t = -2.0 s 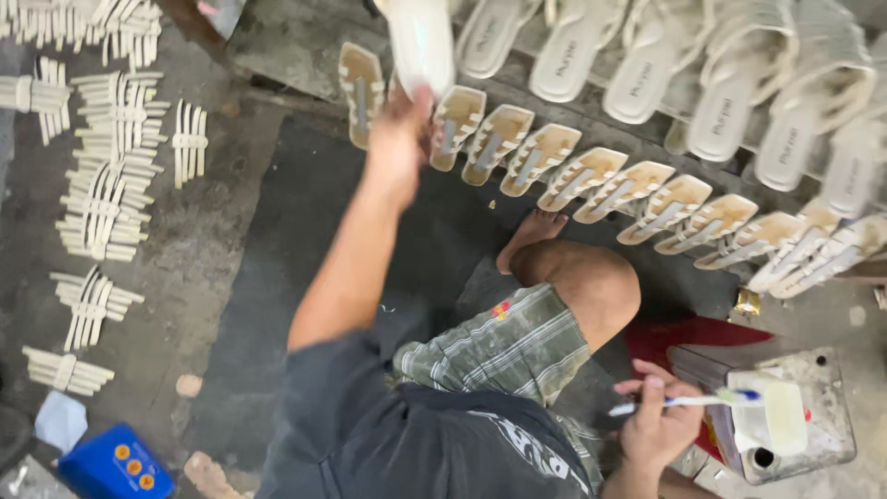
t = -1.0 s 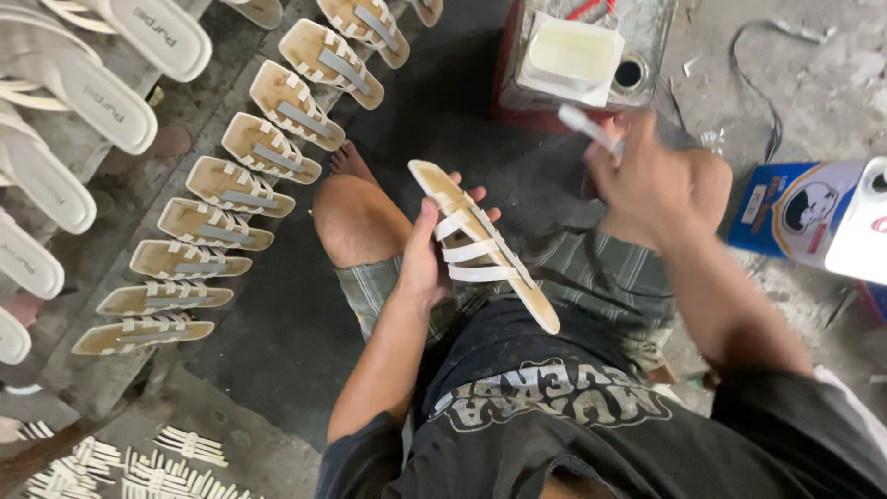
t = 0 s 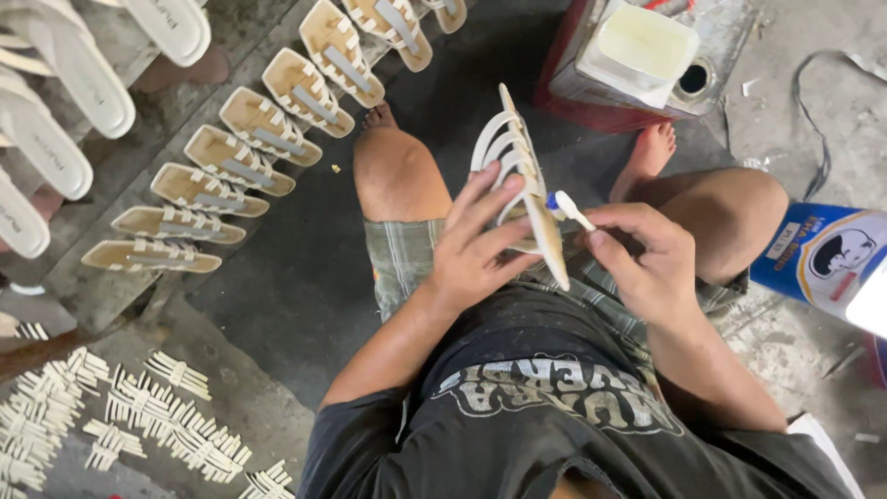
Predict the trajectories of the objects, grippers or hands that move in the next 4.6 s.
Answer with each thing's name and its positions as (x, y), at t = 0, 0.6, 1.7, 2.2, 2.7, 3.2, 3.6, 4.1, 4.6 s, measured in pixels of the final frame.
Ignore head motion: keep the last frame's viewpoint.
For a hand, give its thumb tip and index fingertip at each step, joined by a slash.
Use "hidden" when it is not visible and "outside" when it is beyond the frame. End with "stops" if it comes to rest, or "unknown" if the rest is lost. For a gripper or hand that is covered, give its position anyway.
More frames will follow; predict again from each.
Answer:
white strappy sandal: (527, 180) (524, 185) (541, 213) (549, 237) (546, 234) (557, 260) (563, 288) (560, 292) (530, 268)
blue and white toothbrush: (589, 226) (592, 235) (594, 244) (603, 247) (590, 260) (595, 256) (595, 253) (612, 271) (577, 219)
left hand: (544, 252)/(525, 218) (545, 262)/(531, 230) (551, 285)/(531, 231) (554, 298)/(531, 229) (553, 295)/(527, 207) (548, 319)/(540, 204) (546, 330)/(547, 215) (537, 308)/(543, 205) (492, 231)/(510, 167)
right hand: (595, 235)/(592, 219) (594, 237)/(596, 224) (594, 244)/(600, 233) (603, 241)/(611, 232) (591, 258)/(603, 247) (602, 248)/(610, 242) (597, 241)/(611, 241) (622, 257)/(628, 251) (579, 208)/(587, 206)

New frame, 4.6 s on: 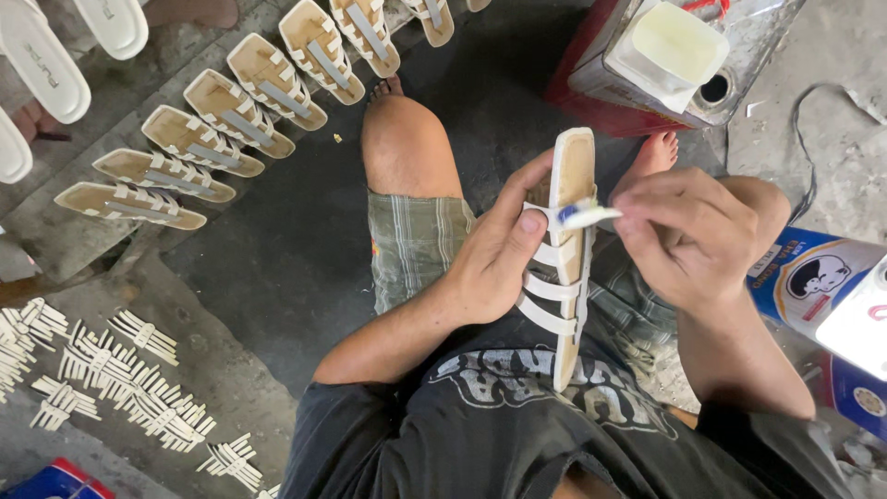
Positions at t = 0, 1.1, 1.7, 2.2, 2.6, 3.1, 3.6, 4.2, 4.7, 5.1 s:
white strappy sandal: (567, 259) (560, 262) (533, 269) (531, 262) (531, 241) (566, 261) (563, 264) (561, 264) (549, 261) (538, 275)
blue and white toothbrush: (617, 213) (621, 238) (604, 249) (719, 72) (741, 132) (617, 217) (621, 231) (616, 243) (602, 276) (612, 292)
left hand: (536, 217)/(553, 154) (535, 226)/(554, 164) (477, 200)/(529, 171) (506, 206)/(521, 177) (505, 189)/(509, 149) (551, 228)/(549, 163) (546, 229)/(544, 164) (540, 227)/(538, 160) (511, 223)/(518, 159) (504, 250)/(518, 180)
right hand: (619, 203)/(630, 201) (629, 229)/(635, 222) (606, 245)/(623, 243) (700, 59)/(695, 48) (716, 124)/(714, 112) (619, 215)/(624, 205) (629, 228)/(633, 225) (620, 237)/(624, 230) (605, 277)/(604, 264) (622, 298)/(625, 292)

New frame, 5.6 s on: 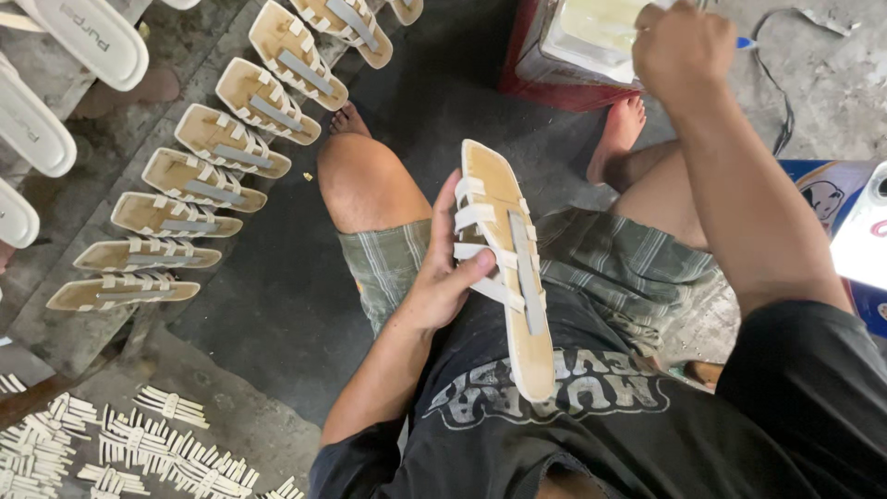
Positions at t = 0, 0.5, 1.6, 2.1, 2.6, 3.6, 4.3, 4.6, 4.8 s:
white strappy sandal: (503, 266) (509, 241) (497, 233) (480, 218) (466, 159) (485, 169) (466, 161) (482, 164) (498, 176)
blue and white toothbrush: (679, 37) (591, 201) (582, 241) (635, 261) (617, 234) (580, 228) (574, 247) (582, 246) (585, 237)
left hand: (491, 256)/(457, 177) (504, 249)/(460, 158) (500, 248)/(437, 161) (486, 245)/(403, 154) (477, 241)/(498, 169) (501, 265)/(511, 244) (488, 243)/(499, 223) (501, 247)/(510, 234) (503, 258)/(498, 195)
right hand: (651, 32)/(644, 29) (593, 203)/(587, 190) (585, 235)/(585, 225) (588, 265)/(578, 233) (558, 264)/(552, 232) (582, 221)/(586, 216) (578, 239)/(582, 233) (586, 235)/(589, 230) (590, 230)/(592, 222)

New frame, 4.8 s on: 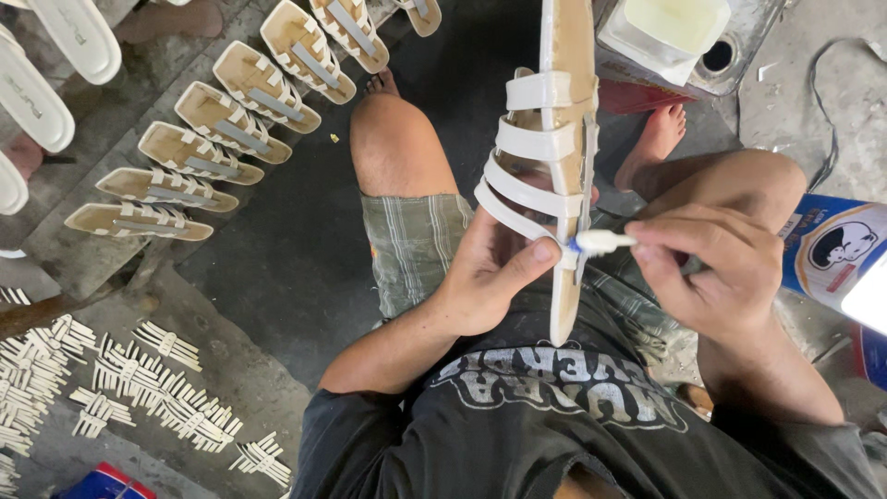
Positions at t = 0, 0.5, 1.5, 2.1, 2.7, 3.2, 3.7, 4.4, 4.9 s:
white strappy sandal: (557, 164) (536, 170) (506, 169) (512, 136) (515, 145) (517, 147) (553, 148) (566, 171) (528, 165)
blue and white toothbrush: (633, 240) (621, 226) (741, 40) (629, 221) (605, 262) (608, 266) (671, 268) (697, 80) (751, 64)
left hand: (548, 249)/(552, 184) (553, 269)/(556, 195) (499, 197)/(522, 173) (518, 196)/(536, 163) (519, 196)/(539, 171) (519, 192)/(544, 172) (564, 225)/(560, 192) (572, 211)/(545, 164) (531, 210)/(516, 170)
right hand: (640, 234)/(645, 226) (629, 222)/(634, 216) (716, 27)/(702, 17) (632, 225)/(628, 211) (610, 256)/(616, 248) (612, 264)/(620, 256) (625, 217)/(654, 214) (696, 97)/(725, 66) (740, 65)/(736, 50)

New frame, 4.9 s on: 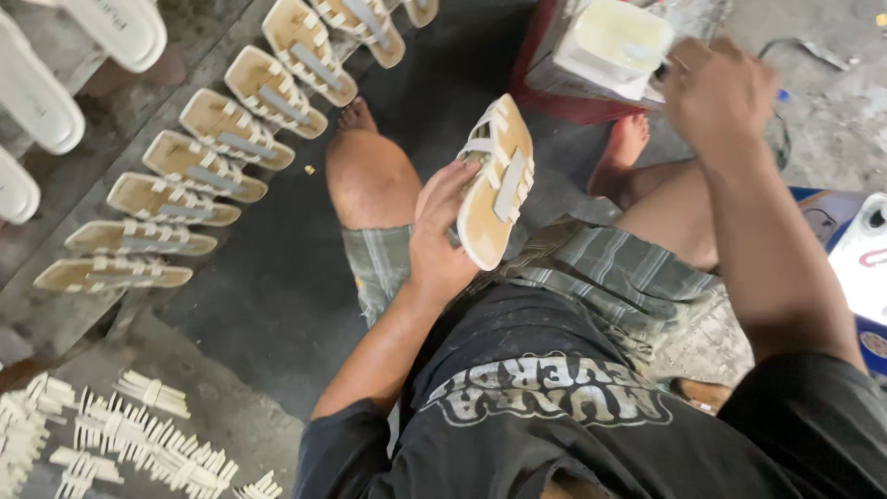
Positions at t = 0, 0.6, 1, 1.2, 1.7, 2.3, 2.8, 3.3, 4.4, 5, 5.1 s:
white strappy sandal: (496, 180) (515, 169) (516, 174) (516, 182) (548, 231) (544, 259) (537, 263) (528, 261) (500, 224) (510, 220) (514, 222)
blue and white toothbrush: (693, 71) (571, 235) (574, 258) (572, 261) (606, 172) (603, 193) (602, 213) (601, 219) (680, 47) (579, 226) (571, 230)
left hand: (504, 222)/(485, 186) (520, 227)/(516, 228) (510, 225)/(517, 214) (520, 228)/(515, 203) (538, 272)/(534, 193) (531, 273)/(537, 181) (526, 264)/(523, 172) (517, 258)/(511, 170) (457, 198)/(501, 178) (503, 240)/(483, 158) (511, 247)/(492, 160)
right hand: (683, 73)/(677, 59) (575, 239)/(573, 228) (573, 260)/(579, 249) (573, 261)/(578, 252) (611, 178)/(615, 167) (604, 191)/(612, 182) (600, 209)/(613, 204) (602, 213)/(613, 213) (655, 43)/(655, 35) (584, 225)/(583, 213) (577, 229)/(578, 217)

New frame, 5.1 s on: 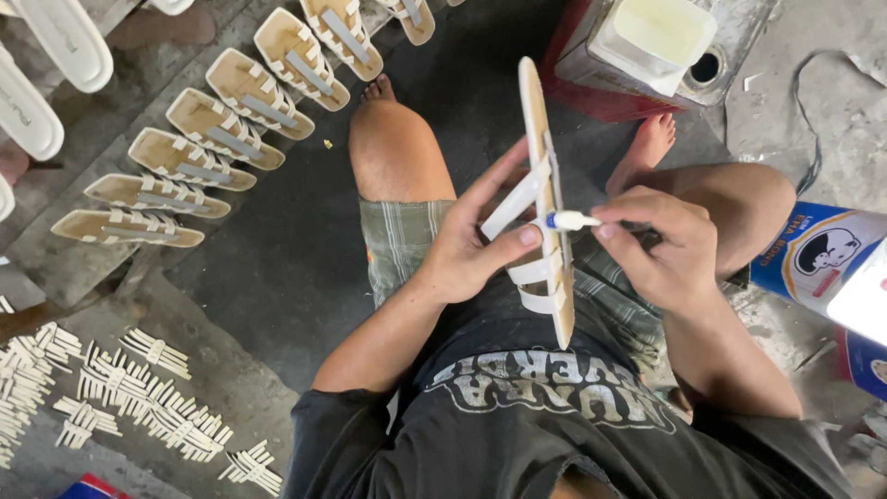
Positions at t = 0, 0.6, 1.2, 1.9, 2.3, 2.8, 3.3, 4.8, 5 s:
white strappy sandal: (542, 208) (541, 211) (540, 207) (535, 207) (538, 207) (529, 198) (527, 199) (451, 173) (330, 199)
blue and white toothbrush: (599, 223) (605, 239) (604, 251) (602, 262) (613, 263) (607, 261) (603, 265) hidden (497, 163)
left hand: (537, 233)/(526, 142) (538, 236)/(524, 141) (537, 233)/(520, 144) (531, 229)/(514, 141) (533, 233)/(518, 142) (530, 227)/(501, 139) (525, 222)/(500, 137) (400, 239)/(341, 200) (367, 259)/(280, 221)
right hand: (604, 223)/(607, 210) (609, 233)/(615, 223) (605, 248)/(611, 239) (604, 257)/(611, 249) (616, 254)/(619, 245) (611, 256)/(615, 248) (609, 262)/(612, 254) (523, 131)/(532, 109) (481, 163)/(500, 144)

